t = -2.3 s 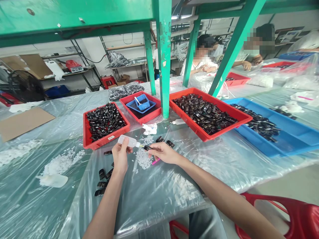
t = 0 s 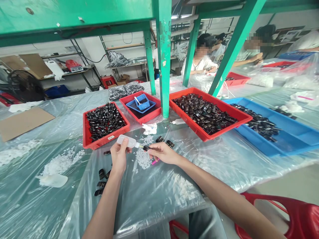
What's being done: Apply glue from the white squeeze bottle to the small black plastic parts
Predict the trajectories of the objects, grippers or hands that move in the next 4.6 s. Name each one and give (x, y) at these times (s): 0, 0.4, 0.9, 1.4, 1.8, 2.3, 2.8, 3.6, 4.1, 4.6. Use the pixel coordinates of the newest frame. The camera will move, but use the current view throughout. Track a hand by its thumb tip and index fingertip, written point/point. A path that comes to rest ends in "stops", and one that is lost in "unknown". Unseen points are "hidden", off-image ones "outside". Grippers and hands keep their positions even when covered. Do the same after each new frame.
right hand: (147, 151)/(151, 157) (148, 145)/(152, 156) (146, 149)/(143, 145) stops

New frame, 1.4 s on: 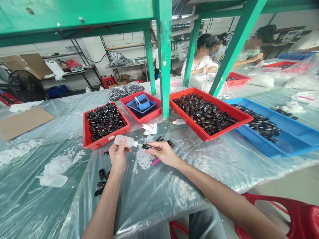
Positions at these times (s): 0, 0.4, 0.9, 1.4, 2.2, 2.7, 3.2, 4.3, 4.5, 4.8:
white squeeze glue bottle: (125, 141) (125, 141) (126, 140) (126, 141) (126, 141) (125, 142) (125, 141) (118, 141) (112, 140) (100, 141)
small black plastic part: (147, 146) (147, 146) (148, 146) (148, 146) (147, 146) (147, 147) (147, 146) (168, 144) hidden hidden
left hand: (125, 137)/(127, 142) (125, 137)/(128, 142) (124, 137)/(127, 142) (126, 137)/(128, 143) (124, 137)/(127, 143) (126, 137)/(127, 142) (124, 137)/(126, 142) (114, 136)/(119, 141) (106, 136)/(113, 140) (91, 136)/(102, 143)
right hand: (147, 150)/(142, 147) (146, 150)/(142, 146) (146, 150)/(142, 145) (147, 149)/(143, 145) (146, 150)/(142, 146) (146, 151)/(142, 148) (146, 150)/(142, 147) (171, 143)/(169, 138) (162, 151)/(160, 147) (130, 173)/(127, 166)

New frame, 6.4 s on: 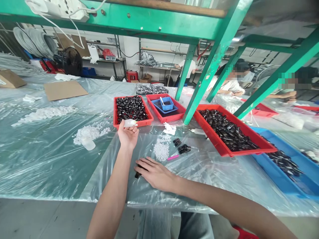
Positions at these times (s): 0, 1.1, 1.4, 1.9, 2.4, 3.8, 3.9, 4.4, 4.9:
white squeeze glue bottle: (130, 123) (137, 125) (138, 125) (142, 127) (150, 129) stops
bunch of black plastic parts: (139, 172) (156, 175) stops
small black plastic part: hidden (167, 175) (175, 156) (166, 142) (167, 151) (168, 140) stops
left hand: (124, 118)/(129, 124) (130, 119)/(136, 126) (133, 120)/(138, 127) (139, 121)/(142, 128) (147, 123)/(150, 130) (152, 125)/(150, 129) (152, 125)/(150, 129) (151, 125)/(150, 131) (153, 126)/(152, 132)
right hand: (143, 174)/(135, 169) (166, 179)/(164, 176) (169, 156)/(166, 156) (166, 141)/(164, 145) (161, 147)/(167, 158) (169, 141)/(164, 144) stops

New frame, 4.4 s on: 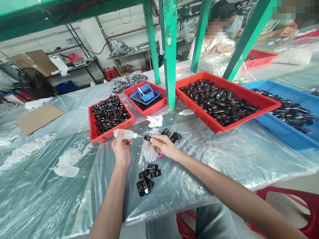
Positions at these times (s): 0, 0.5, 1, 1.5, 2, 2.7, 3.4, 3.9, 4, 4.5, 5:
right hand: (149, 139)/(146, 143) (148, 140)/(147, 144) (149, 140)/(149, 145) (149, 140)/(148, 145) (147, 141)/(148, 146) (148, 141)/(145, 135) stops

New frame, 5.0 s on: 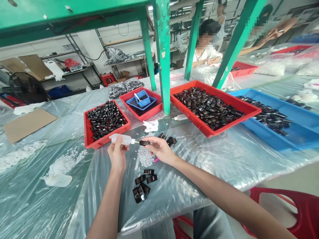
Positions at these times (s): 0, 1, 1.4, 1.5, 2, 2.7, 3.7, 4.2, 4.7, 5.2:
small black plastic part: (145, 143) (170, 136) stops
pair of black plastic parts: (151, 176) (151, 176) (149, 174) (149, 173) (153, 169) (160, 169) (149, 147) (153, 147) (153, 153) (153, 154)
right hand: (144, 146)/(141, 140) (153, 168)/(150, 165) (152, 176)/(149, 174) (151, 174)/(150, 173) (152, 173)/(149, 169) (159, 173)/(157, 168) (144, 144)/(149, 147) (149, 142)/(149, 146) (148, 148)/(149, 155) (147, 146)/(149, 157)

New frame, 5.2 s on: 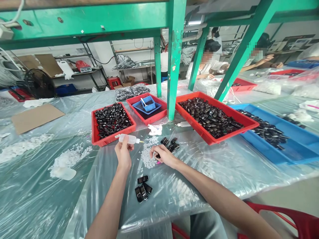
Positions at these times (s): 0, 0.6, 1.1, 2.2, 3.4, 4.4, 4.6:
pair of black plastic parts: (158, 155) (158, 160) (159, 156) (156, 147) (153, 147) stops
right hand: (152, 148)/(154, 158) (150, 150)/(157, 163) (154, 150)/(158, 159) (153, 145)/(150, 143) (150, 147)/(144, 145) stops

